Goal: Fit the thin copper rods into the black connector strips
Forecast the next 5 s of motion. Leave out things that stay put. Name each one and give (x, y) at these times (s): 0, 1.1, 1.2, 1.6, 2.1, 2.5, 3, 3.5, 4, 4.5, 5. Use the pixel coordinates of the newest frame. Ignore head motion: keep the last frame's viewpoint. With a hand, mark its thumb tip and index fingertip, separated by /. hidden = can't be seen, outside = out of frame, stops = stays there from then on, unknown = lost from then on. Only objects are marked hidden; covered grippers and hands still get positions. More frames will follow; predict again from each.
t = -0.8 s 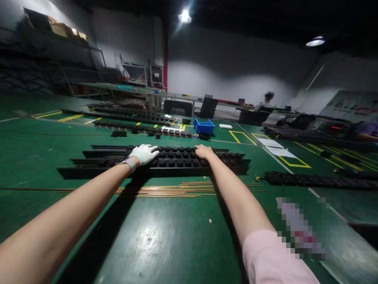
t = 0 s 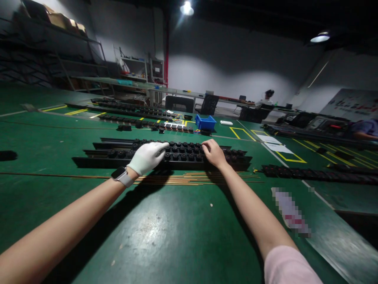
thin copper rod: hidden hidden hidden hidden (174, 174) (168, 162) (164, 158) (145, 146) (136, 150) stops
left hand: (165, 152)/(169, 145) (170, 178)/(173, 177) (169, 178)/(173, 177) (170, 178)/(173, 176) (171, 177)/(173, 174) (146, 163)/(152, 160) (135, 163)/(149, 156) (114, 154)/(106, 143) (114, 157)/(108, 149) (115, 157)/(110, 147) (116, 156)/(113, 149)
right hand: (203, 146)/(200, 145) (200, 172)/(198, 172) (200, 172)/(198, 172) (198, 174)/(196, 176) (184, 175)/(179, 175) (193, 165)/(188, 162) (189, 162)/(182, 158) (180, 155)/(169, 149) (172, 153)/(161, 150) (169, 154)/(157, 150) (168, 156)/(161, 151)

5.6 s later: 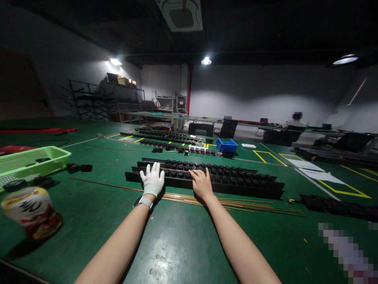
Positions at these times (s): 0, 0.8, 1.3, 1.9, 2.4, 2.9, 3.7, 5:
left hand: (162, 171)/(159, 163) (163, 171)/(158, 163) (163, 171)/(158, 164) (162, 171)/(158, 165) (163, 172)/(160, 166) (162, 172)/(158, 163) (167, 174)/(165, 166) (178, 176)/(175, 166)

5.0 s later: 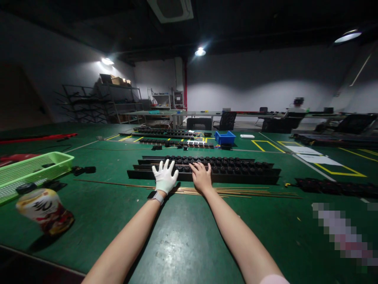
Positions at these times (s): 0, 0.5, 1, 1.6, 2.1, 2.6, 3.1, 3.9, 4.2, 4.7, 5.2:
right hand: (194, 172)/(189, 165) (194, 172)/(189, 165) (193, 171)/(190, 165) (173, 169)/(177, 163) (180, 167)/(186, 163) (180, 170)/(185, 163) (186, 170)/(190, 163) (193, 169)/(196, 163) (202, 170)/(204, 163) (201, 170)/(203, 162) (217, 185)/(215, 186)

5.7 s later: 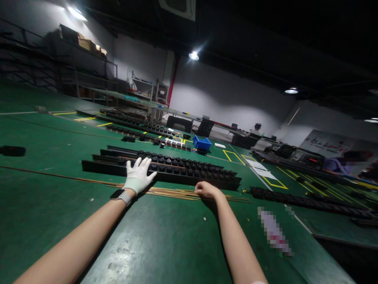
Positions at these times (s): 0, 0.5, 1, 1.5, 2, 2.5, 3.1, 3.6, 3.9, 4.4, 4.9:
thin copper rod: (192, 194) (194, 170) stops
right hand: (196, 194)/(197, 194) (204, 173)/(198, 171) (200, 172)/(194, 169) (201, 172)/(194, 170) (203, 174)/(194, 169) (189, 177)/(187, 166) (193, 175)/(192, 164) (196, 176)/(195, 166) (195, 176)/(194, 166) (197, 176)/(197, 165) (201, 177)/(201, 167)

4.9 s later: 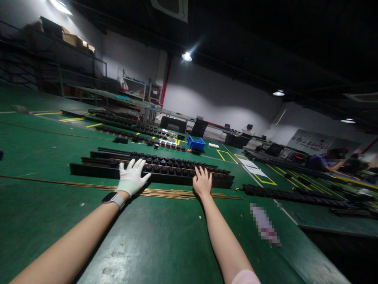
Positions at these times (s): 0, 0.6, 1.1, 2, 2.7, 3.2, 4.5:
right hand: (196, 177)/(196, 167) (196, 176)/(195, 167) (209, 180)/(209, 168) (203, 176)/(204, 168) (207, 175)/(208, 169) (211, 175)/(212, 170) (216, 176)/(215, 169)

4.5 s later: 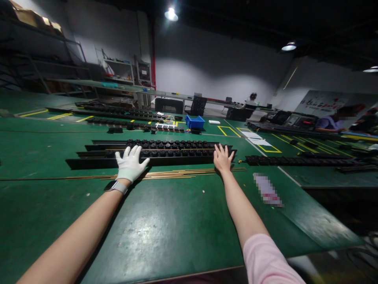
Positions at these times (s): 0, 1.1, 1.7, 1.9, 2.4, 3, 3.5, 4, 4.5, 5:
right hand: (216, 152)/(215, 146) (210, 153)/(208, 147) (202, 152)/(202, 147) (201, 151)/(201, 145) (194, 153)/(194, 147) (186, 154)/(187, 147) (182, 154)/(182, 146) (177, 155)/(177, 146) (164, 156)/(164, 148) (161, 157)/(160, 149)

